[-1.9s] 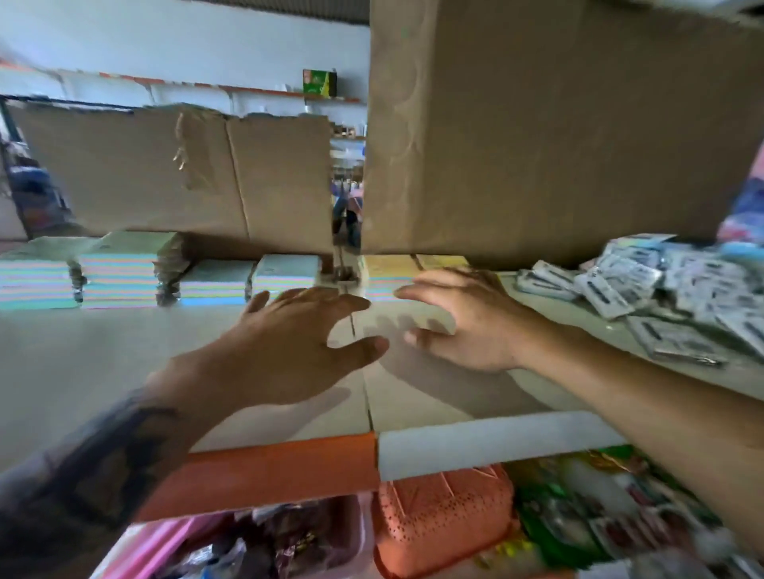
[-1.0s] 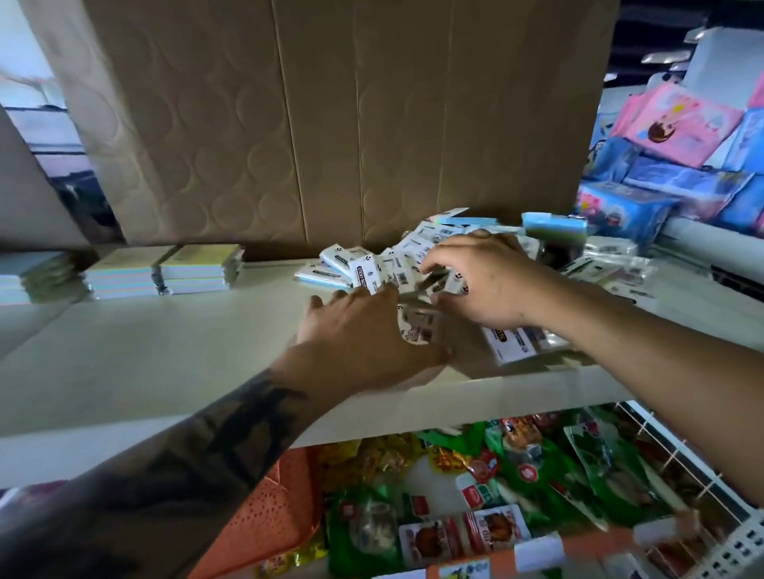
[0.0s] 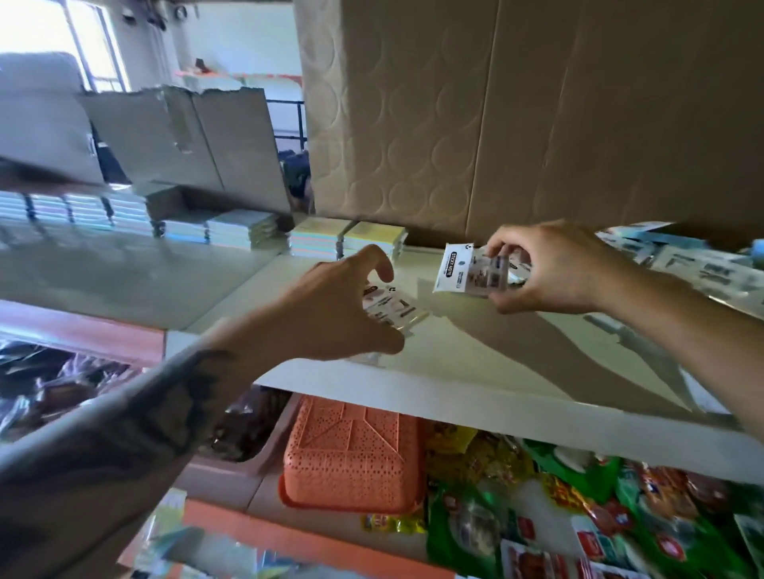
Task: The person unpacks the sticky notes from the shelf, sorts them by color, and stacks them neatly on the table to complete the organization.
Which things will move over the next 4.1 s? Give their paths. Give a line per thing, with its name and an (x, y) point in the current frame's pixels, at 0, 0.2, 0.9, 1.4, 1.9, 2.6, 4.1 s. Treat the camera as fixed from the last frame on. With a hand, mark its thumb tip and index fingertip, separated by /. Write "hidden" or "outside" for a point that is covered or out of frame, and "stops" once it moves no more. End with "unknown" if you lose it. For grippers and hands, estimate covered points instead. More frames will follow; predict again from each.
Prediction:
blue sticky note pack: (392, 308) (324, 282) (124, 265) (90, 263) (76, 221) (120, 205) (234, 210)
yellow sticky note pack: (475, 270) (420, 270) (181, 261) (169, 266) (150, 264) stops
left hand: (402, 341)/(395, 278) (340, 322)/(332, 259) (114, 292)/(144, 248) (63, 280)/(115, 249) (25, 188)/(80, 213) (89, 191)/(125, 205) (100, 267)/(157, 250)
right hand: (489, 301)/(486, 259) (436, 302)/(436, 259) (169, 282)/(207, 251) (155, 287)/(192, 262) (100, 211)/(95, 201) (144, 250)/(152, 191) (218, 225)/(233, 204)

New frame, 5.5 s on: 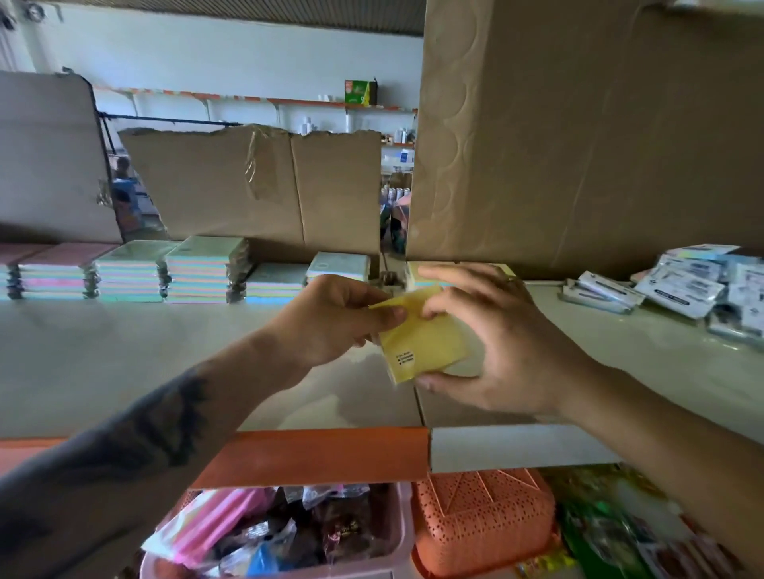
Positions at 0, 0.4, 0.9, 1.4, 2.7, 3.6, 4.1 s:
yellow sticky note pack: (420, 334) (437, 324) (436, 262) stops
blue sticky note pack: hidden hidden hidden hidden (607, 304) (597, 298) (468, 314)
blue sticky note pack: hidden hidden hidden hidden (607, 287) (614, 249) (554, 283)
left hand: (408, 316)/(408, 319) (430, 293)/(415, 301) (391, 351)/(383, 315) (397, 346)/(384, 317) (654, 322)/(592, 297) (621, 319)/(577, 273) (490, 343)/(438, 275)
right hand: (419, 383)/(427, 322) (437, 363)/(425, 302) (433, 287)/(430, 265) (445, 293)/(434, 263) (622, 298)/(627, 285) (637, 264)/(628, 245) (582, 310)/(550, 270)

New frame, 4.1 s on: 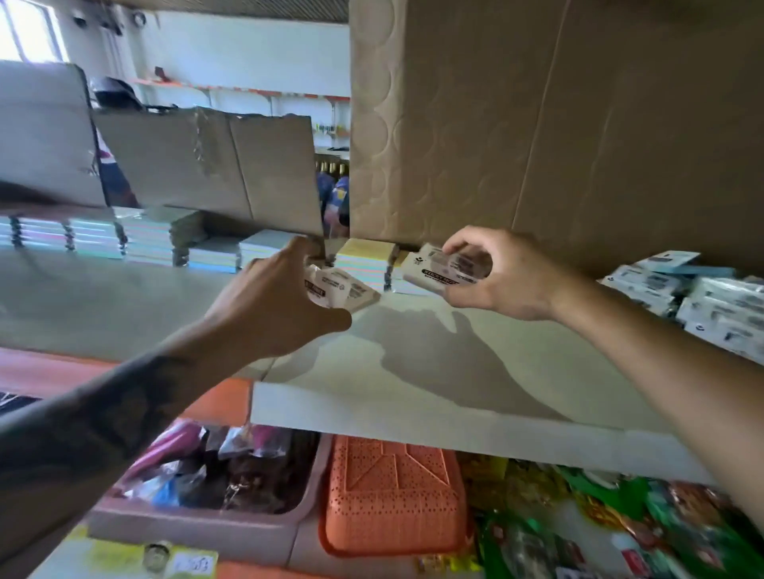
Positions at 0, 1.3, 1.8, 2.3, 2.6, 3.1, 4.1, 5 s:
blue sticky note pack: (341, 289) (171, 286) (173, 286) (207, 221) (217, 236) (201, 234) (155, 229) hidden
blue sticky note pack: (442, 270) hidden hidden (131, 302) (131, 302) (121, 305) (125, 289) (200, 218)
left hand: (352, 318)/(323, 250) (153, 269)/(153, 286) (165, 263)/(146, 291) (126, 320)/(163, 269) (134, 323)/(160, 271) (109, 322)/(159, 278) (112, 291)/(111, 289) (105, 309)/(139, 268)
right hand: (441, 294)/(441, 256) (179, 257)/(201, 271) (168, 327)/(188, 262) (193, 237)/(206, 214) (204, 249)/(219, 231) (183, 240)/(202, 229) (137, 261)/(151, 273) (181, 239)/(201, 212)

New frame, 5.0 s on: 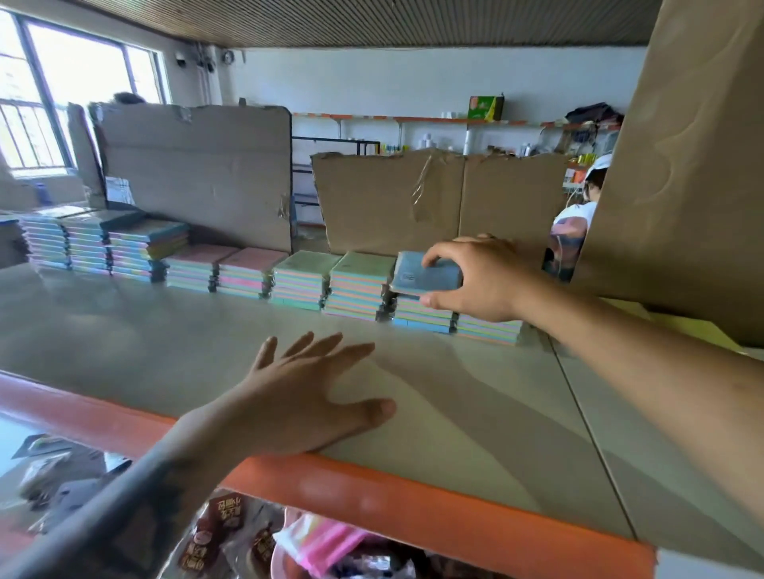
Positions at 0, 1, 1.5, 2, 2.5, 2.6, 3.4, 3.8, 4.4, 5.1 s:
yellow sticky note pack: hidden hidden hidden outside outside outside (493, 378) (344, 367) (331, 384) (329, 362)
yellow sticky note pack: hidden hidden hidden outside outside outside (636, 411) (452, 382) (462, 395) (475, 411)
left hand: (397, 404)/(379, 336) (452, 398)/(430, 339) outside outside outside outside (521, 410)/(463, 344) (373, 388)/(339, 334) (303, 364)/(314, 324) (315, 362)/(314, 365)
right hand: (414, 300)/(423, 264) (464, 333)/(462, 296) outside outside outside outside (597, 426)/(592, 388) (428, 394)/(433, 382) (318, 414)/(333, 376) (337, 342)/(345, 336)

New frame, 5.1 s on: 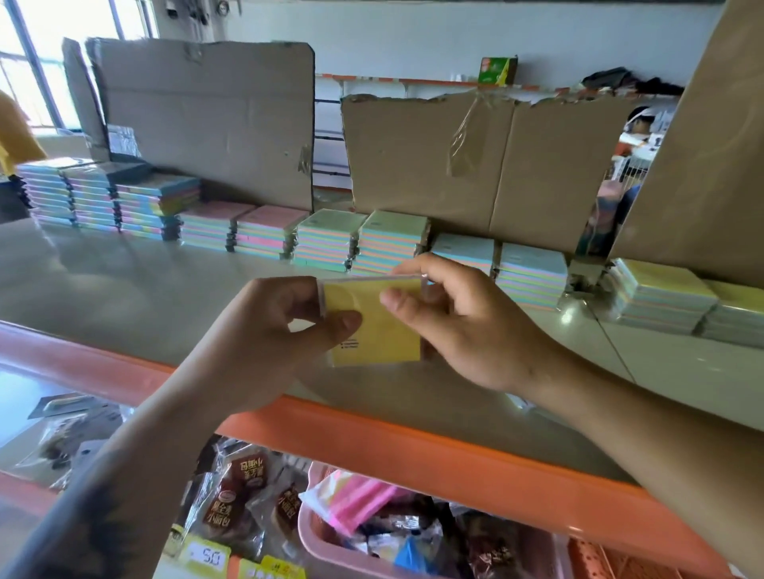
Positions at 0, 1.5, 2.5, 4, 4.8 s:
yellow sticky note pack: (374, 320) outside outside outside hidden
yellow sticky note pack: (521, 400) (521, 400) (521, 400) (564, 319) outside
left hand: (356, 321)/(354, 324) outside/(743, 347) outside/(722, 338) (559, 341)/(526, 344) outside/(688, 341)
right hand: (384, 299)/(387, 294) (761, 305)/(748, 269) outside/(729, 282) (618, 342)/(614, 345) outside

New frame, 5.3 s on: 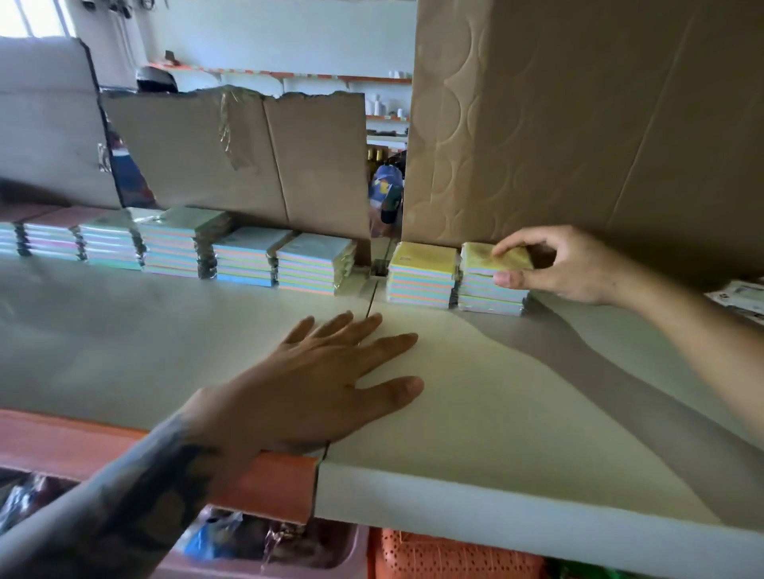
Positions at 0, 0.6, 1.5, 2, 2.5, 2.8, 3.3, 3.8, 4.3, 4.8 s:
yellow sticky note pack: hidden hidden outside outside outside outside (433, 354) (369, 385) (356, 377) (362, 348)
blue sticky note pack: hidden hidden outside outside outside outside (572, 377) (465, 373) (460, 384) (455, 396)
left hand: (417, 384)/(420, 327) (461, 376)/(455, 328) outside outside outside outside (464, 387)/(439, 339) (410, 357)/(369, 339) (341, 409)/(359, 342) (340, 349)/(323, 349)
right hand: (496, 282)/(492, 261) (531, 343)/(525, 283) outside outside outside outside (548, 405)/(550, 370) (452, 409)/(464, 370) (368, 409)/(362, 373) (380, 313)/(407, 349)

